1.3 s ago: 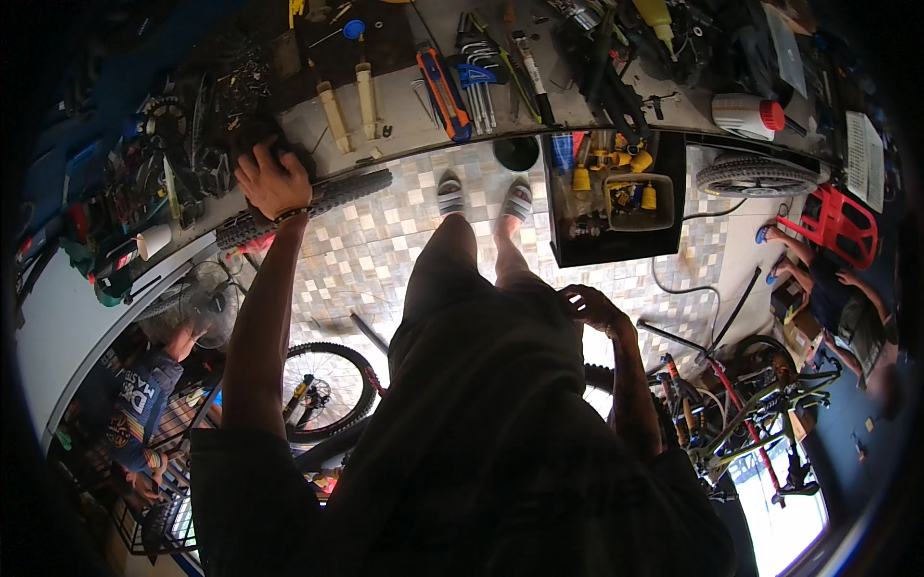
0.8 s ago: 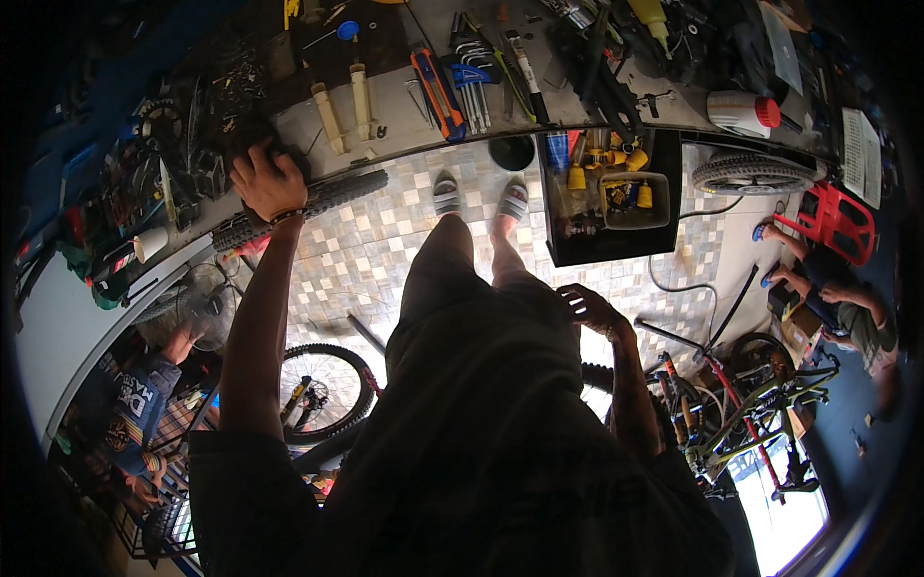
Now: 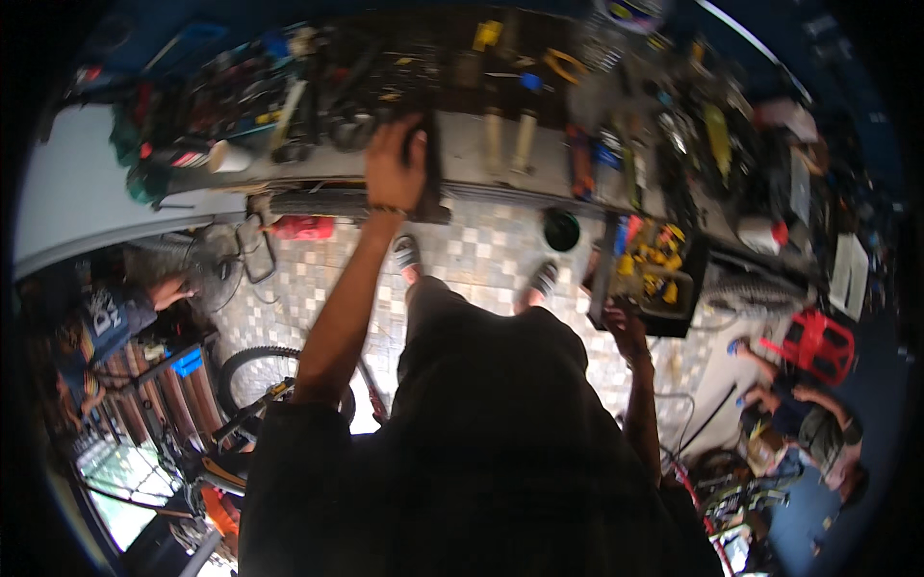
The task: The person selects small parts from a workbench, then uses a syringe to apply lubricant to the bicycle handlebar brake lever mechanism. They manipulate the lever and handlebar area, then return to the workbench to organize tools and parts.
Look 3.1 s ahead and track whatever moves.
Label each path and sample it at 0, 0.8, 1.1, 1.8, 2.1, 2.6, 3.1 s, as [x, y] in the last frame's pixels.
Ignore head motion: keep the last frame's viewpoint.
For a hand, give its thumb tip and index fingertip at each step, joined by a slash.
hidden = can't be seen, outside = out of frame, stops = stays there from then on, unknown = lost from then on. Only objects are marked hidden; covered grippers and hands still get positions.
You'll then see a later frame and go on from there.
loose bicycle wheel with knobby tire: [346, 205] [364, 230] [384, 243] [382, 260] stops
smartphone: hidden hidden hidden [385, 206] [394, 216] [369, 235] [302, 267]
left hand: [420, 134]/[416, 119] [364, 239]/[369, 231] [395, 278]/[400, 251] [368, 246]/[366, 245] [382, 240]/[378, 228] [353, 230]/[354, 221] [271, 270]/[300, 242]
right hand: [603, 318]/[608, 303] [438, 297]/[442, 286] [437, 299]/[444, 287] [440, 325]/[446, 312] [441, 322]/[446, 309] [449, 332]/[458, 321] [431, 297]/[441, 288]

